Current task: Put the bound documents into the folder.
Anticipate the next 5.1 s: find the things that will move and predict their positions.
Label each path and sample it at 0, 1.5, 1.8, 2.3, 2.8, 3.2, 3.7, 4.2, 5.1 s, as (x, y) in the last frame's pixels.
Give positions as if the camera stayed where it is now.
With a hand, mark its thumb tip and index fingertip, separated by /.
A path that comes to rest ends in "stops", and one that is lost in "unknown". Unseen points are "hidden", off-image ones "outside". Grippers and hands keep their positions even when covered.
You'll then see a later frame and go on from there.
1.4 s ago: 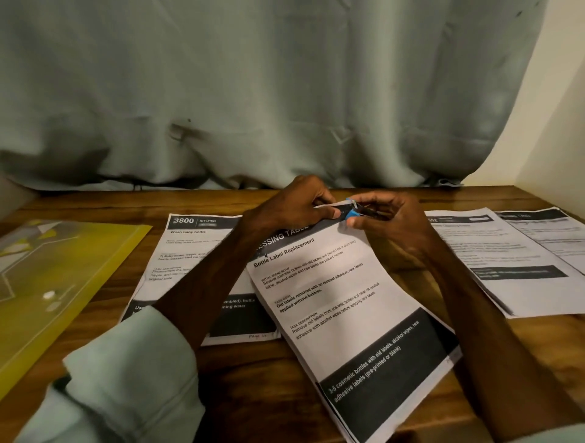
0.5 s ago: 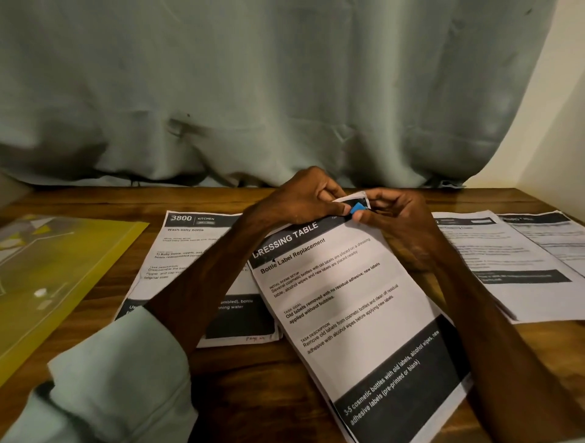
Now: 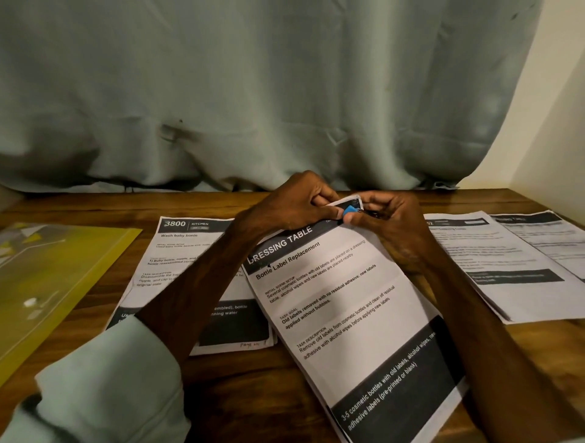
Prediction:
Bottle Label Replacement document packet: (343, 311) (341, 296) (339, 295) (337, 295) (339, 299) (339, 298) (340, 298) (334, 296) (296, 270)
small blue and silver stapler: (356, 213) (368, 202) (368, 202) (366, 196) (387, 196) (388, 197) (395, 197) (398, 232) hidden
left hand: (342, 210)/(346, 207) (341, 222)/(329, 215) (339, 222)/(331, 215) (334, 223)/(326, 216) (336, 226)/(327, 219) (338, 225)/(329, 216) (338, 224)/(331, 217) (330, 224)/(323, 216) (293, 193)/(291, 189)
right hand: (346, 218)/(345, 200) (354, 203)/(353, 191) (353, 202)/(352, 193) (355, 199)/(352, 192) (362, 200)/(365, 186) (362, 203)/(363, 186) (363, 201)/(370, 187) (390, 191)/(381, 212) (339, 236)/(329, 233)

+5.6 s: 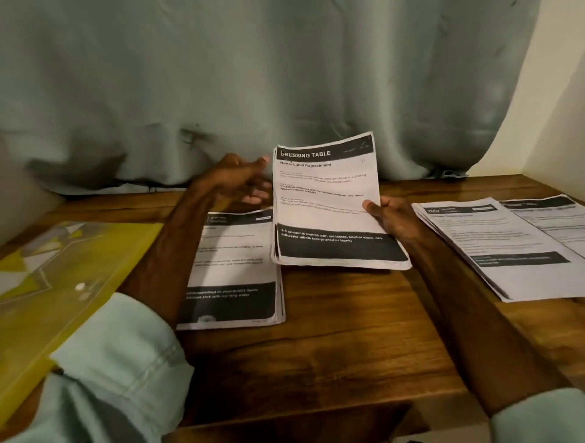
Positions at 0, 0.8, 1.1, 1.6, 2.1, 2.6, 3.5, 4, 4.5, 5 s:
Bottle Label Replacement document packet: (331, 203) (224, 234) (219, 251) (224, 257) (224, 256) (223, 256) (214, 260) stops
left hand: (271, 160)/(267, 180) (154, 242)/(158, 251) (159, 246)/(160, 250) (169, 254)/(163, 250) (170, 253)/(167, 250) (166, 254)/(168, 254) (165, 252)/(171, 254) (304, 239)/(308, 241) (487, 251)/(480, 240) (482, 262)/(476, 256)
right hand: (366, 200)/(362, 203) (267, 224)/(264, 231) (254, 233)/(253, 231) (251, 247)/(266, 237) (258, 243)/(271, 239) (263, 244)/(275, 243) (277, 247)/(281, 242) (371, 233)/(366, 226) (505, 249)/(525, 236) (504, 239)/(537, 231)

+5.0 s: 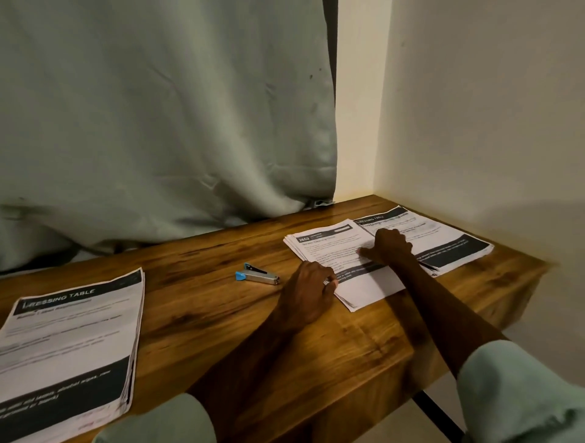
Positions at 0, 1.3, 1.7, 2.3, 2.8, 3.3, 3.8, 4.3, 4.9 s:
Screen Cleaning Check paper stack: (345, 261) (345, 258) (341, 256) (346, 251) (306, 242) (215, 252) (213, 287) (201, 229) (213, 244)
left hand: (336, 278)/(333, 274) (331, 280)/(329, 274) (331, 277)/(314, 257) (347, 261)/(334, 256) (291, 259)/(285, 246) (178, 274)/(178, 260) (145, 262)/(144, 249) (139, 212)/(144, 203) (175, 252)/(175, 247)
right hand: (356, 252)/(379, 240) (339, 255)/(343, 237) (360, 251)/(369, 237) (359, 260)/(371, 246) (329, 244)/(330, 248) (244, 241)/(242, 235) (234, 266)/(232, 256) (241, 226)/(245, 211) (250, 248)/(250, 242)

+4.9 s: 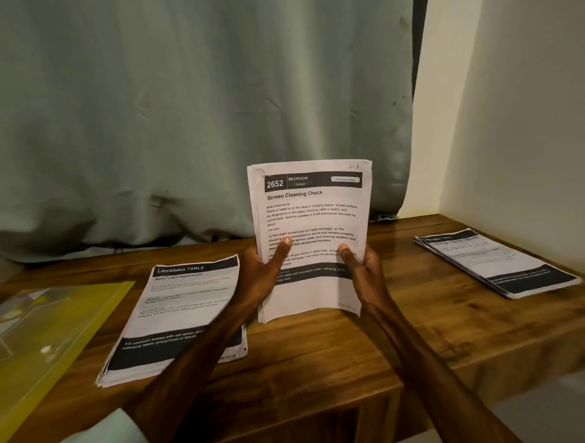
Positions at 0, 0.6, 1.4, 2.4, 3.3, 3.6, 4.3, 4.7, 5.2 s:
left hand: (288, 241)/(286, 237) (288, 238)/(286, 236) (290, 237)/(288, 235) (279, 152)/(279, 164) (288, 164)/(283, 164) (286, 164)/(283, 165) (289, 164)/(285, 165) (289, 164)/(285, 165) (310, 183)/(304, 173)
right hand: (344, 245)/(343, 241) (348, 213)/(345, 210) (362, 163)/(354, 160) (356, 173)/(360, 161) (381, 177)/(368, 174) (384, 171)/(374, 176) (378, 182)/(388, 173) (365, 196)/(371, 182) (345, 173)/(344, 170)

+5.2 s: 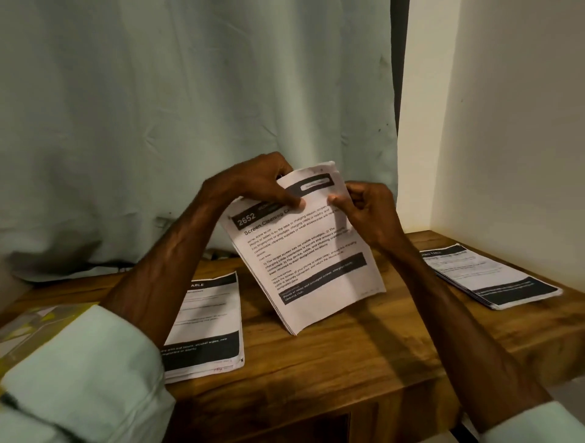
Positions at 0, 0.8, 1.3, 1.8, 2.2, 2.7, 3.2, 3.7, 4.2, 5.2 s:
Screen Cleaning Check paper stack: (304, 247) (312, 247) (335, 276) (335, 276) (329, 275) (325, 278) (311, 289) (304, 319) (322, 334) (322, 347)
left hand: (300, 205)/(295, 195) (262, 230)/(260, 228) (295, 278)/(287, 279) (294, 282)/(285, 278) (287, 284)/(278, 277) (279, 285)/(273, 277) (270, 279)/(269, 267) (268, 298)/(274, 284) (289, 312)/(293, 299) (291, 277)/(287, 277)
right hand: (331, 196)/(330, 193) (360, 265)/(363, 257) (374, 294)/(387, 278) (375, 298)/(387, 281) (373, 295)/(384, 279) (368, 297)/(377, 284) (372, 289)/(371, 278) (350, 281)/(346, 303) (320, 280)/(315, 278) (300, 284)/(296, 284)

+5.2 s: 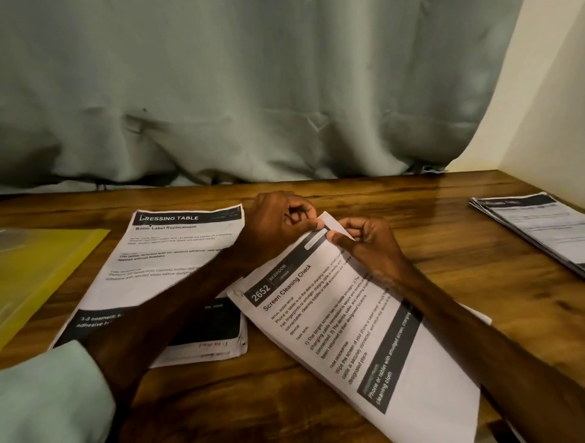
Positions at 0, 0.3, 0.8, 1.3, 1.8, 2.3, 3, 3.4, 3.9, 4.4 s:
left hand: (321, 222)/(314, 221) (315, 220)/(318, 202) (313, 230)/(315, 213) (313, 232)/(314, 217) (325, 230)/(322, 226) (324, 218)/(316, 201) (323, 221)/(316, 215) (323, 221)/(322, 210) (320, 219)/(319, 219) (322, 217)/(326, 204)

